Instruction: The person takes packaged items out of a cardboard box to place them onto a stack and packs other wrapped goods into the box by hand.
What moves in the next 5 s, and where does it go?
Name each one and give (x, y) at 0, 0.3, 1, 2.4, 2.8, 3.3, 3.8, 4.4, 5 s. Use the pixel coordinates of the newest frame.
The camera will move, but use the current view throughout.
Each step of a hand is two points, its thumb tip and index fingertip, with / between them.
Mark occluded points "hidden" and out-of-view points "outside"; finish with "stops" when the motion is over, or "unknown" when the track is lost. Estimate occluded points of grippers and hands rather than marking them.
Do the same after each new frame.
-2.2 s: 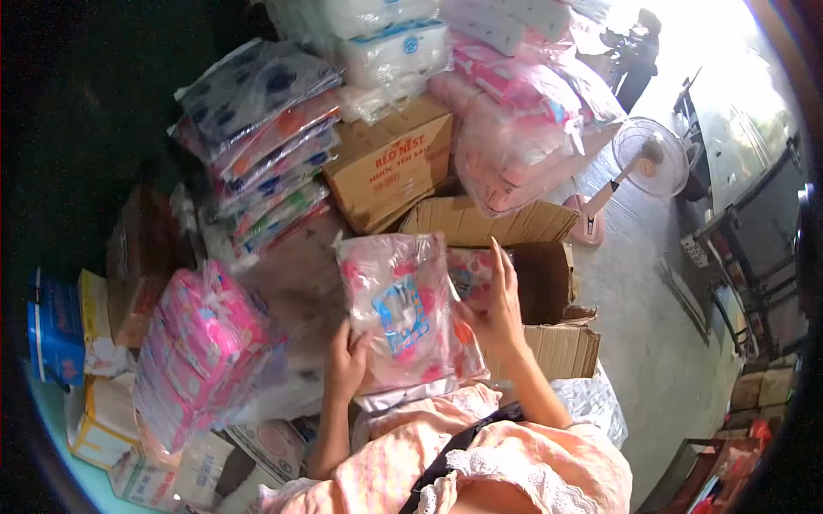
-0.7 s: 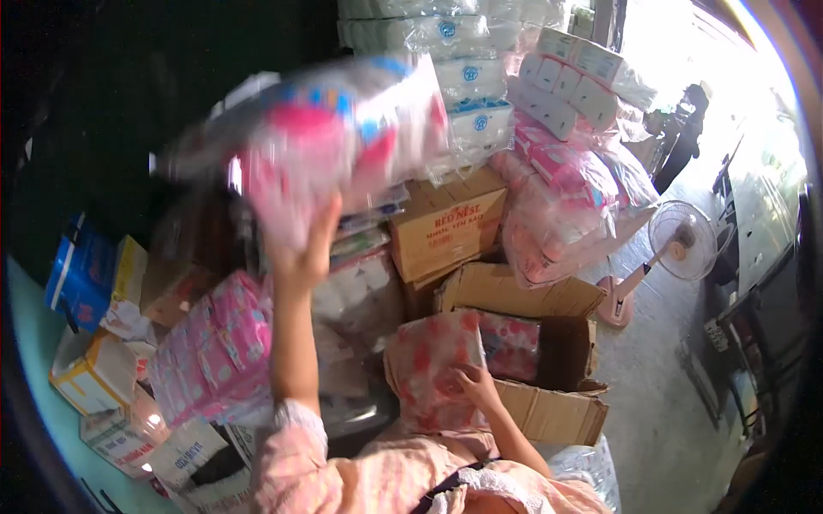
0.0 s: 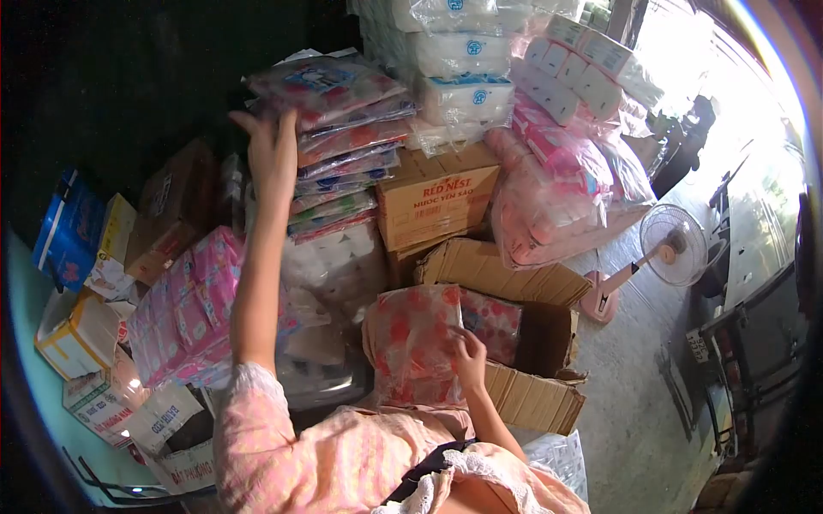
red-dotted raincoat packet: (418, 346) (419, 345) (402, 314) hidden hidden hidden hidden hidden hidden
pink-dotted raincoat packet: (490, 326) (490, 326) (490, 326) (490, 326) (490, 326) (472, 328) (462, 328) (481, 296) (413, 349)
left hand: (291, 113)/(247, 107) (377, 317)/(346, 291) (384, 332)/(380, 332) (328, 175)/(299, 152) (427, 311)/(423, 285) (421, 318)/(416, 294) (422, 317)/(415, 292) (424, 321)/(407, 297) (389, 365)/(385, 355)
right hand: (457, 339)/(452, 329) (466, 341)/(475, 332) (444, 346)/(455, 329) (436, 352)/(443, 333) (488, 313)/(483, 319) (501, 339)/(506, 339) (483, 337)/(482, 335) (513, 308)/(517, 295) (444, 390)/(438, 389)

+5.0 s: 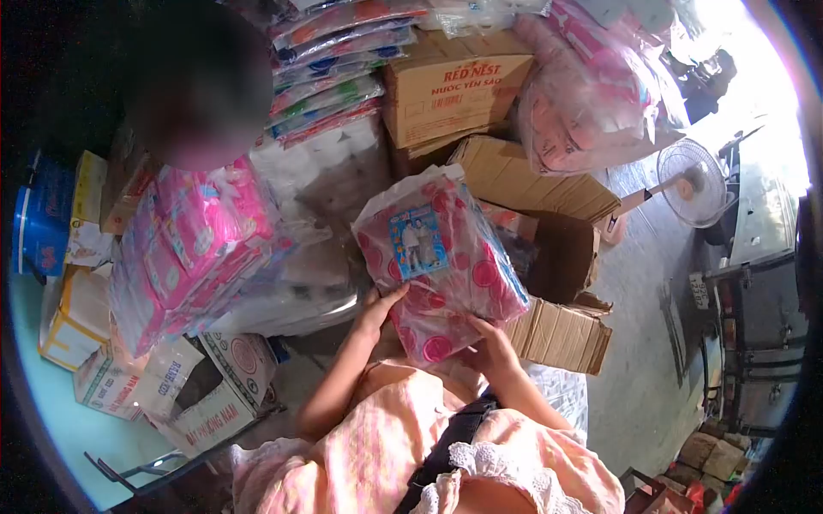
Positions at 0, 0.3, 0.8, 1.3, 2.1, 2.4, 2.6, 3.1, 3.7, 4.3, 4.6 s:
pink-dotted raincoat packet: (435, 266) (439, 260) (439, 262) (395, 234) outside outside outside stops
blue-dotted raincoat packet: hidden hidden hidden (479, 260) (458, 258) (456, 257) (456, 257) (453, 254) (452, 252) (419, 88) outside
green-dotted raincoat packet: hidden hidden hidden hidden hidden hidden hidden hidden hidden (454, 286) (450, 255)
left hand: (407, 287)/(399, 273) (412, 277)/(408, 261) (406, 273)/(398, 260) (370, 258)/(364, 248) outside outside outside (396, 291)/(388, 305) (407, 266)/(389, 268) (330, 197)/(319, 188) outside
right hand: (474, 316)/(465, 314) (549, 278)/(552, 269) (506, 247)/(493, 253) (493, 258)/(492, 252) (498, 254)/(496, 252) (497, 253)/(495, 250) (500, 251)/(495, 251) (509, 244)/(498, 252) (507, 245)/(497, 249) stops

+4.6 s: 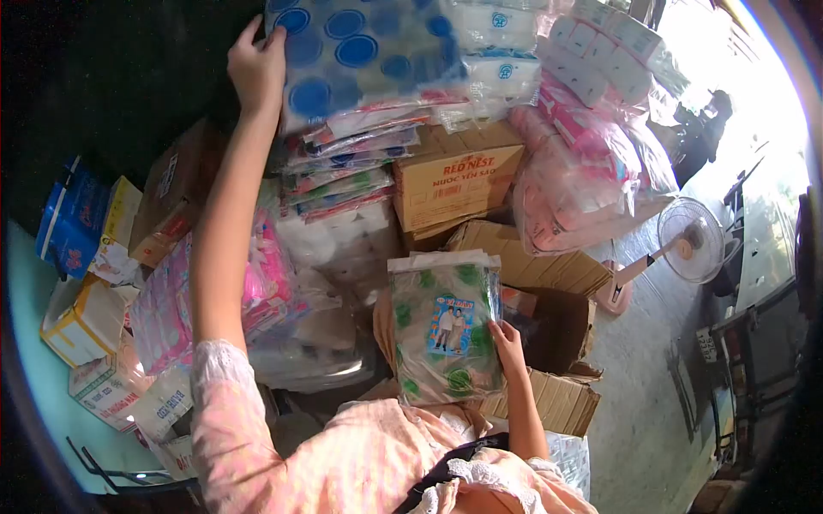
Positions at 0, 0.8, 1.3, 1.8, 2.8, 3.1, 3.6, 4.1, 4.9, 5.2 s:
blue-dotted raincoat packet: (364, 54) (366, 32) (378, 37) (378, 37) (378, 37) (378, 37) hidden hidden hidden hidden
green-dotted raincoat packet: (446, 329) (445, 327) (445, 329) (450, 313) (406, 125) (342, 2) (363, 41) (363, 41) hidden hidden
purple-dotted raincoat packet: hidden hidden hidden hidden (448, 326) (449, 320) (453, 321) (454, 309) (364, 40) (384, 44)
left hand: (282, 30)/(264, 21) (395, 81)/(399, 48) (424, 312)/(393, 275) (409, 344)/(394, 328) (285, 158)/(281, 115) (276, 20)/(262, 10) (428, 284)/(396, 247) (401, 338)/(395, 325) (278, 28)/(265, 28) (353, 38)/(325, 24)

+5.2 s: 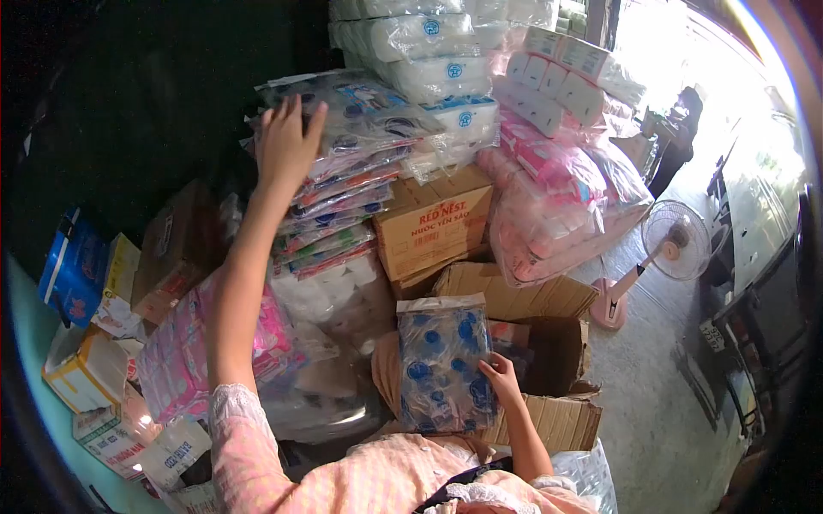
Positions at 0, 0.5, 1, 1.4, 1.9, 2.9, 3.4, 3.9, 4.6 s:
purple-dotted raincoat packet: (352, 109) (337, 98) (332, 98) (332, 98) hidden hidden hidden hidden hidden
blue-dotted raincoat packet: (445, 364) (446, 364) (466, 360) (379, 271) (326, 81) hidden hidden hidden (351, 127)
left hand: (323, 111)/(298, 97) (341, 137)/(359, 117) (421, 378)/(396, 361) (369, 332)/(358, 321) (262, 84)/(251, 77) (450, 322)/(448, 295) (458, 323)/(460, 306) (462, 325)/(462, 313) (457, 317)/(446, 303)
right hand: (480, 363)/(479, 360) (482, 362)/(480, 358) (496, 364)/(490, 361) (480, 354)/(472, 348) (492, 352)/(481, 346) (504, 347)/(513, 349) (482, 342)/(479, 331) (472, 346)/(481, 327) (484, 365)/(487, 358)

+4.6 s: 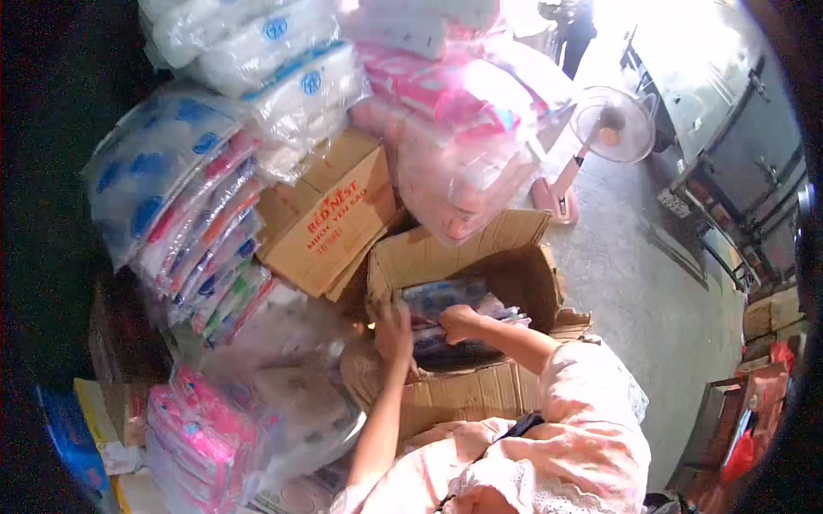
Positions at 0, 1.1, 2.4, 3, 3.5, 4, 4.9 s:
purple-dotted raincoat packet: (457, 334) (431, 398) (211, 302) (137, 150) (36, 283) (36, 283) (135, 155)
red-dotted raincoat packet: hidden hidden (414, 385) (416, 379) (403, 337) (405, 337) (414, 377)
left hand: (403, 308)/(385, 295) (392, 422)/(371, 403) (185, 412)/(168, 397) (95, 181)/(97, 186) outside unknown
right hand: (455, 341)/(455, 331) (454, 385)/(450, 377) (451, 399)/(463, 347) (453, 390)/(461, 343) stops

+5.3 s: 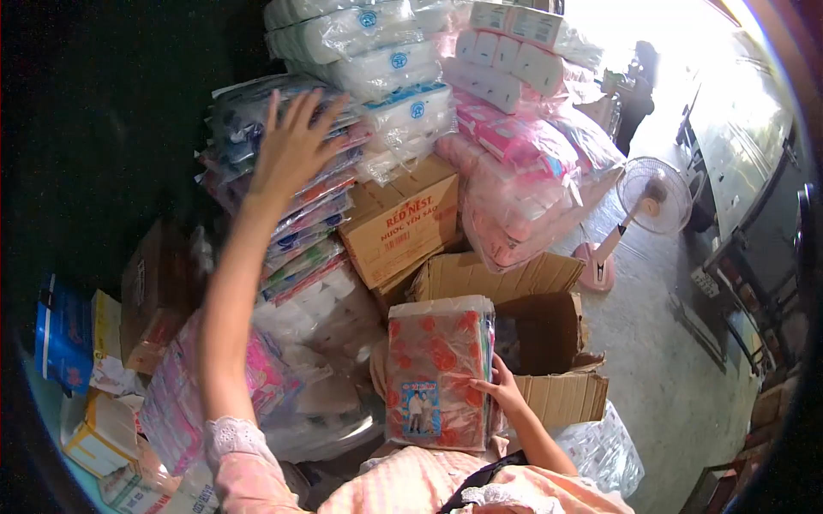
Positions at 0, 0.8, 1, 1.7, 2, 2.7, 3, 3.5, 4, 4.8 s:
red-dotted raincoat packet: (437, 374) (439, 375) (437, 372) (436, 366) (431, 354) (246, 79) (280, 103) (280, 103) (280, 103) hidden
green-dotted raincoat packet: hidden hidden hidden hidden hidden (437, 368) (439, 369) (438, 372) (436, 346) (313, 209)
purple-dotted and pink raincoat packets: hidden hidden hidden hidden hidden hidden hidden hidden (476, 415) (435, 381)
left hand: (343, 136)/(351, 94) (462, 498)/(509, 482) (444, 393)/(446, 369) (402, 390)/(386, 377) (385, 373)/(378, 369) (196, 80)/(197, 87) (221, 78)/(193, 80) (407, 403)/(384, 394) (384, 378)/(378, 364) (225, 288)/(223, 272)
right hand: (472, 383)/(485, 351) (471, 382)/(483, 353) (471, 384)/(484, 353) (484, 364)/(488, 346) (481, 367)/(486, 350) (481, 367)/(485, 350) (482, 368)/(485, 351) (480, 369)/(484, 351) (480, 370)/(480, 355) (473, 387)/(479, 358)

